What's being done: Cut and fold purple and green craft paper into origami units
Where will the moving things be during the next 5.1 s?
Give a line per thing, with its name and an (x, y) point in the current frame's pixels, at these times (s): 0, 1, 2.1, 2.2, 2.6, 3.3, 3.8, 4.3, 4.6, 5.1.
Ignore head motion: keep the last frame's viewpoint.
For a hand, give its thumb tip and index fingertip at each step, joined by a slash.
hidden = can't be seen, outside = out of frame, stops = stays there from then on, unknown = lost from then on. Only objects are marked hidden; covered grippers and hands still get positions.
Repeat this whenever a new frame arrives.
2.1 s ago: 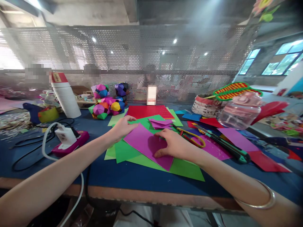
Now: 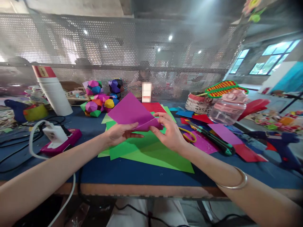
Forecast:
purple paper sheet: (134, 115) (133, 112) (137, 113) (137, 113) (138, 114) (136, 113) (129, 109) (129, 108) (128, 106) (127, 106)
left hand: (140, 123)/(143, 118) (137, 121)/(139, 115) (141, 123)/(139, 119) (141, 123)/(139, 119) (141, 124)/(139, 119) (142, 124)/(140, 119) (136, 119)/(133, 114) (135, 118)/(133, 113) (130, 117)/(131, 112) (128, 116)/(130, 112)
right hand: (150, 127)/(153, 127) (149, 129)/(150, 115) (148, 128)/(154, 130) (148, 127)/(153, 129) (150, 125)/(157, 131) (151, 125)/(155, 130) (149, 125)/(152, 128) (150, 124)/(154, 125) stops

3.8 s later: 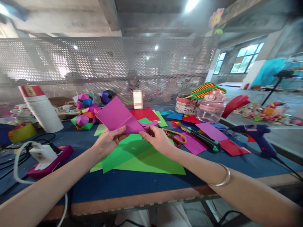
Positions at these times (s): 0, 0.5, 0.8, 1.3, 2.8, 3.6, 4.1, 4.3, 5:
purple paper sheet: (119, 118) (119, 117) (117, 116) (117, 116) (115, 116) (129, 124) (133, 124) (134, 121) (135, 120)
left hand: (127, 127)/(124, 123) (126, 126)/(123, 122) (122, 125)/(121, 121) (119, 125)/(120, 121) (120, 124)/(119, 121) (137, 135)/(135, 130) (139, 134)/(138, 131) (136, 132)/(136, 131) (134, 130)/(134, 132)
right hand: (138, 132)/(143, 134) (139, 131)/(144, 132) (140, 130)/(143, 130) (141, 129)/(144, 131) (145, 128)/(143, 134) (137, 134)/(142, 134) (142, 130)/(151, 135) (143, 128)/(153, 133) (143, 128)/(152, 132)

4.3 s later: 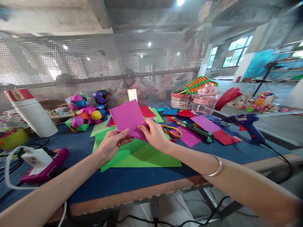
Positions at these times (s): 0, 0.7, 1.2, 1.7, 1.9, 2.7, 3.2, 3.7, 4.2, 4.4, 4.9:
purple paper sheet: (129, 119) (129, 118) (129, 122) (130, 125) (130, 126) (133, 144) (136, 145) (138, 146) (130, 145) (129, 146) (127, 146)
red and yellow scissors: (170, 131) (170, 131) (170, 131) (170, 131) (170, 131) (170, 131) (170, 131) (166, 131) (137, 139) stops
left hand: (131, 130)/(132, 129) (129, 128)/(130, 130) (130, 131)/(128, 139) (129, 133)/(125, 142) (131, 137)/(129, 146) (136, 148)/(137, 153) (136, 149)/(136, 152) (135, 149)/(146, 146) (137, 151)/(144, 152) (136, 149)/(141, 154) (129, 157)/(139, 138)
right hand: (138, 125)/(148, 129) (138, 125)/(147, 128) (137, 128)/(146, 131) (137, 129)/(147, 131) (137, 132)/(147, 133) (138, 143)/(141, 142) (139, 138)/(142, 136) (167, 132)/(164, 126) (131, 140)/(135, 132) (129, 136)/(135, 132) (131, 138)/(134, 135)

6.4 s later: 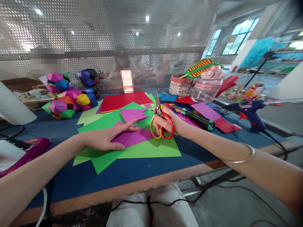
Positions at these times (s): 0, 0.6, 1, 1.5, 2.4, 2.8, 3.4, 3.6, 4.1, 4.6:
purple paper sheet: (132, 134) (131, 135) (119, 137) (124, 137) (133, 135) (131, 137) (124, 132) (124, 130) (131, 117) (119, 113)
red and yellow scissors: (161, 120) (161, 116) (129, 130) (160, 122) (180, 117) stops
stack of folded purple paper pieces: (133, 115) (133, 115) (133, 115) (133, 115) (133, 113) (140, 105) (145, 103) stops
left hand: (127, 149)/(139, 120) (126, 150)/(138, 121) (125, 150)/(136, 131) unknown
right hand: (153, 119)/(156, 114) (149, 110)/(154, 109) (123, 121)/(123, 124) (149, 118)/(154, 115) (145, 117)/(137, 112) (141, 112)/(135, 111) (127, 133)/(134, 125) (127, 140)/(133, 124) (131, 121)/(138, 121) (125, 119)/(133, 122)

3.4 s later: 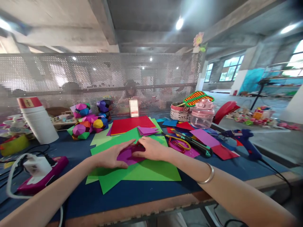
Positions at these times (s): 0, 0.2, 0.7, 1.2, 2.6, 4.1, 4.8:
purple paper sheet: (130, 154) (130, 153) (136, 141) (127, 137) (126, 141) (124, 135) (129, 135)
left hand: (130, 168)/(135, 140) (129, 164)/(135, 139) (127, 143)/(125, 134) (129, 144)/(130, 140) (123, 142)/(123, 136) (125, 142)/(126, 136) (126, 138)/(131, 140)
right hand: (133, 156)/(138, 149) (132, 162)/(138, 147) (137, 145)/(142, 145) (132, 143)/(138, 146) (139, 147)/(130, 144) (134, 143)/(133, 142) (137, 135)/(144, 139)

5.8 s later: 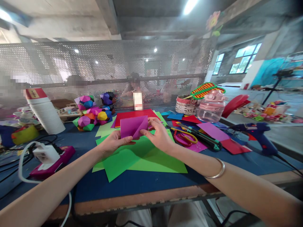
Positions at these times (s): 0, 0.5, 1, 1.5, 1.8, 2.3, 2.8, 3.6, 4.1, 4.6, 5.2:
purple paper sheet: (134, 127) (135, 130) (135, 130) (133, 128) (133, 128) (132, 128) (134, 127) (134, 130) (137, 134) (138, 136) (138, 138)
left hand: (134, 138)/(138, 132) (134, 134)/(138, 135) (135, 138)/(137, 135) (133, 135)/(134, 133) (134, 135)/(135, 132) (133, 135)/(134, 133) (131, 129)/(134, 132) (129, 133)/(128, 126) (132, 136)/(133, 129) stops
right hand: (140, 129)/(144, 127) (141, 129)/(146, 129) (140, 129)/(146, 128) (139, 131)/(144, 137) (138, 133)/(145, 139) (138, 132)/(147, 138) (140, 130)/(143, 135) (144, 129)/(145, 126) (142, 131)/(141, 131) (142, 130)/(142, 130) (141, 132)/(144, 132)

